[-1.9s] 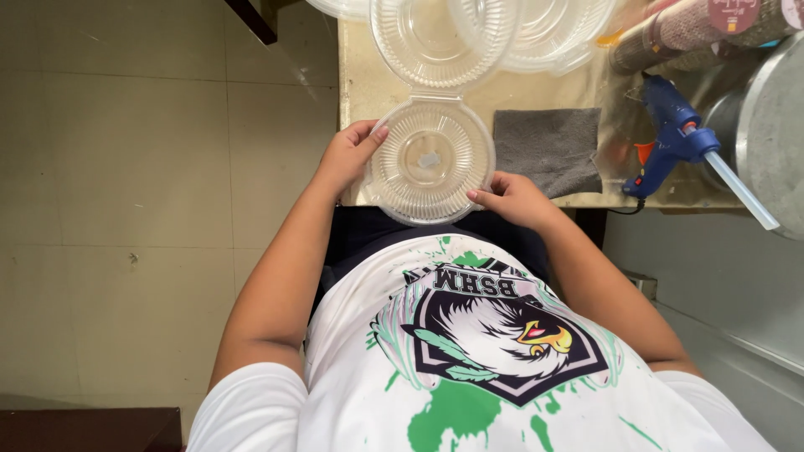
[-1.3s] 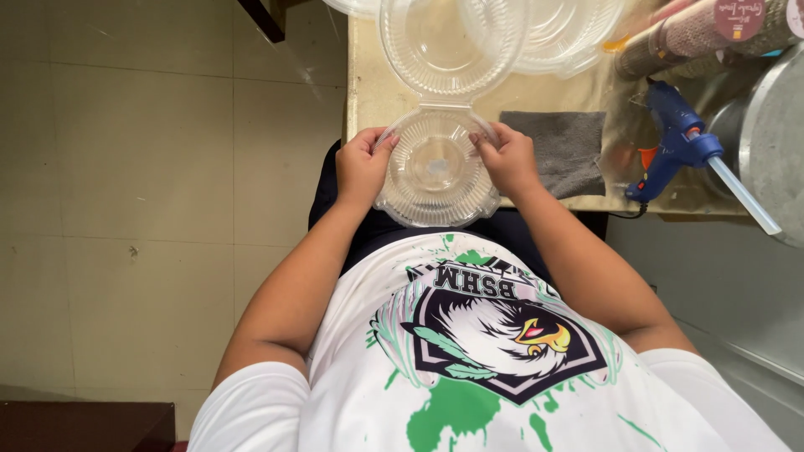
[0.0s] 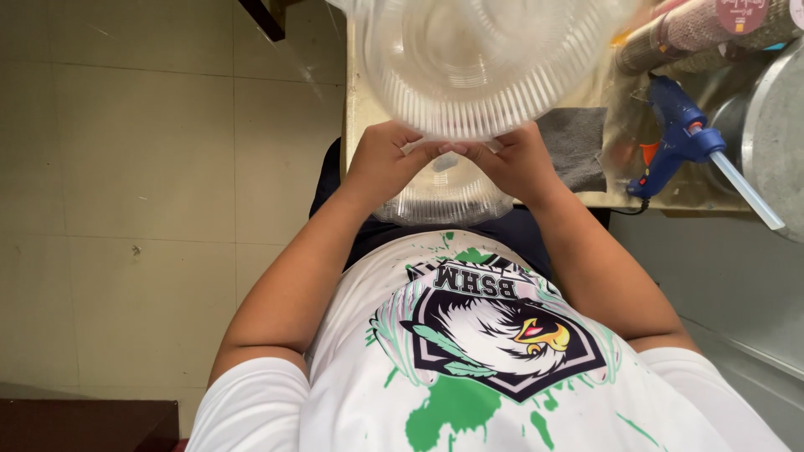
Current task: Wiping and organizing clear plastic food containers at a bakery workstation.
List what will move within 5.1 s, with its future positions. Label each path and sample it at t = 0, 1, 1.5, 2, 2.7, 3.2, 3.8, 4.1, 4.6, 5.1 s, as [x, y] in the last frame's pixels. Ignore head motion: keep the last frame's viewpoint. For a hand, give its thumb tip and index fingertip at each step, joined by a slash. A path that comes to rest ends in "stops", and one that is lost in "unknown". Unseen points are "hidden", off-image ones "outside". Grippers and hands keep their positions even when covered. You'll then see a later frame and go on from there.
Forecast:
stack of small clear clamshell containers: [459, 119] [466, 114] [481, 118] [501, 134] [550, 218] [568, 241] [565, 241] [558, 240] [525, 136] [531, 166]
left hand: [447, 150]/[444, 141] [356, 87]/[335, 11] [398, 111]/[388, 63] [416, 142]/[403, 106] [529, 304]/[545, 254] [564, 350]/[615, 333] [573, 341]/[613, 332] [572, 327]/[597, 323] [429, 169]/[435, 123] [415, 209]/[426, 163]
right hand: [457, 147]/[455, 130] [462, 159]/[456, 135] [466, 171]/[460, 153] [467, 182]/[462, 164] [491, 196]/[465, 162] [507, 208]/[483, 191] [508, 213]/[484, 197] [506, 229]/[480, 207] [550, 220]/[545, 127] [650, 209]/[644, 147]

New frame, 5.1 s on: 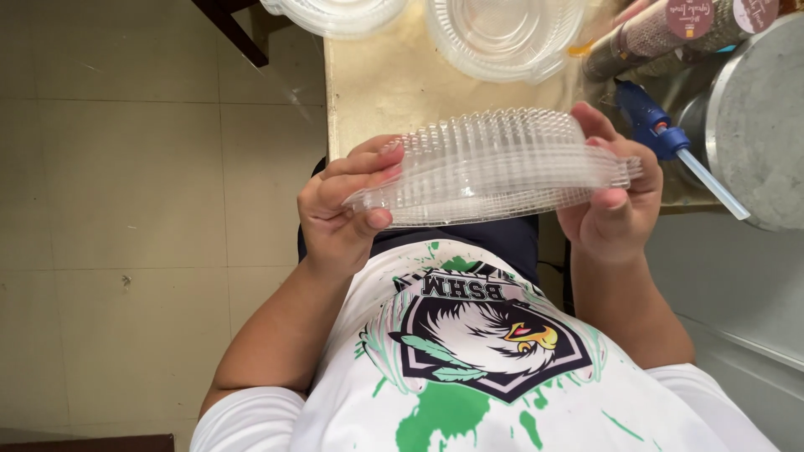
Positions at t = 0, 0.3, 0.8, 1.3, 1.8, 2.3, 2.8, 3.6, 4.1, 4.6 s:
stack of small clear clamshell containers: [496, 169] [490, 178] [486, 223] [489, 218] [461, 112] [558, 120] outside outside stops
large clear clamshell container: [425, 19] [425, 19] [425, 19] [425, 19] [425, 19] [425, 19] [425, 19] [425, 19] [425, 19] outside
left hand: [384, 218]/[392, 174] [385, 229]/[391, 186] [468, 270]/[473, 218] [477, 260]/[471, 224] [284, 87]/[282, 40] [244, 14]/outside [326, 86]/[341, 79] [454, 69]/[466, 47] [472, 65]/[461, 52] [478, 51]/[457, 54]
right hand: [610, 203]/[599, 145] [611, 210]/[608, 168] [577, 254]/[566, 211] [554, 253]/[554, 215] [588, 213]/[657, 104] [667, 199]/[681, 165] outside [757, 265]/[779, 262] [626, 229]/[629, 223] [530, 154]/[530, 123]

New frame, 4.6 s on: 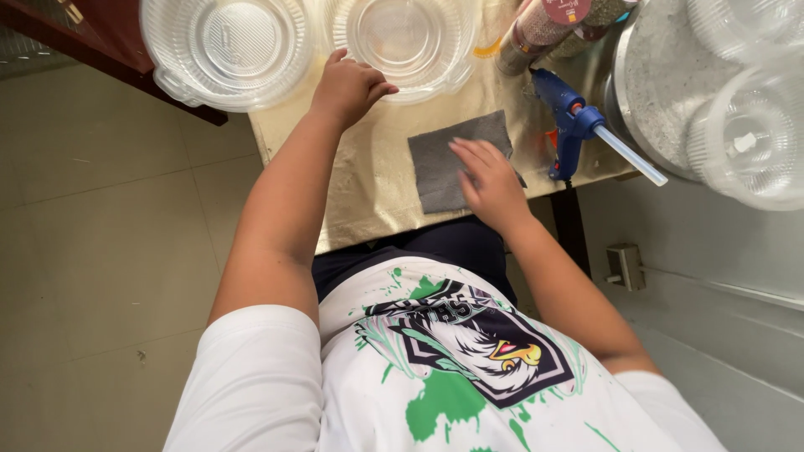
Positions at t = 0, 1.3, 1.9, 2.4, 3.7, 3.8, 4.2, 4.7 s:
large clear clamshell container: [320, 38] [315, 29] [315, 33] [323, 35] [54, 198] [57, 265] [391, 245] [361, 189]
gray cloth: [459, 161] [459, 161] [459, 161] [459, 161] [459, 161] [459, 161] [470, 188] [536, 189]
left hand: [396, 87]/[380, 92] [194, 61]/[223, 42] [352, 72]/[343, 24] [312, 41]/[312, 32] outside [76, 279]/[71, 245] [351, 250]/[350, 241] [371, 249]/[375, 210]
right hand: [461, 175]/[453, 147] [416, 133]/[406, 95] [414, 137]/[407, 100] [410, 125]/[403, 97] [412, 102]/[413, 93] [415, 99]/[415, 89] [457, 180]/[470, 144] [553, 193]/[550, 179]

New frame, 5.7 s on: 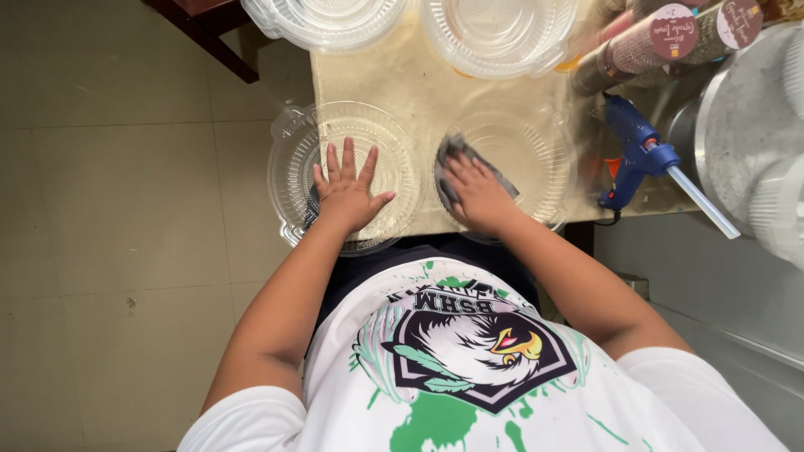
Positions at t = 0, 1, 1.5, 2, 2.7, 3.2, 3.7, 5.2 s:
large clear clamshell container: [423, 173] [429, 175] [427, 176] [431, 174] [443, 142] stops
gray cloth: [471, 172] [505, 161] [456, 184] [496, 183] [508, 154] stops
tube of pink and brown cupcake liners: [634, 49] [634, 49] [634, 49] [634, 49] [659, 68] [626, 34] [650, 36] [434, 184]
left hand: [394, 196]/[375, 150] [394, 196]/[376, 148] [396, 196]/[378, 147] [399, 193]/[366, 156] [376, 189]/[363, 156] [388, 182]/[375, 155] [387, 187]/[374, 166] [416, 205]/[418, 170]
right hand: [454, 206]/[447, 170] [479, 200]/[502, 154] [457, 215]/[447, 202] [483, 209]/[490, 207] [654, 35]/[725, 60] [595, 32]/[674, 29] [602, 43]/[696, 36] [438, 239]/[440, 188]

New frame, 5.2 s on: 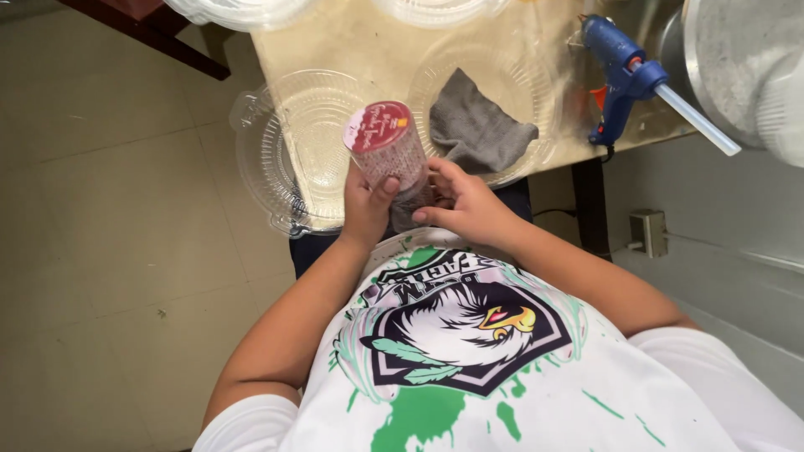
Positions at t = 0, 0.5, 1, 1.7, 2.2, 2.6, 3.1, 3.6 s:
tube of pink and brown cupcake liners: [393, 163] [285, 150] [267, 158] [273, 166] [273, 170] [265, 176] [265, 173] [268, 180]
left hand: [387, 186]/[387, 148] [260, 170]/[283, 135] [235, 177]/[255, 147] [241, 179]/[265, 155] [242, 179]/[261, 157] [236, 182]/[255, 160] [235, 180]/[258, 158] [238, 185]/[262, 162]

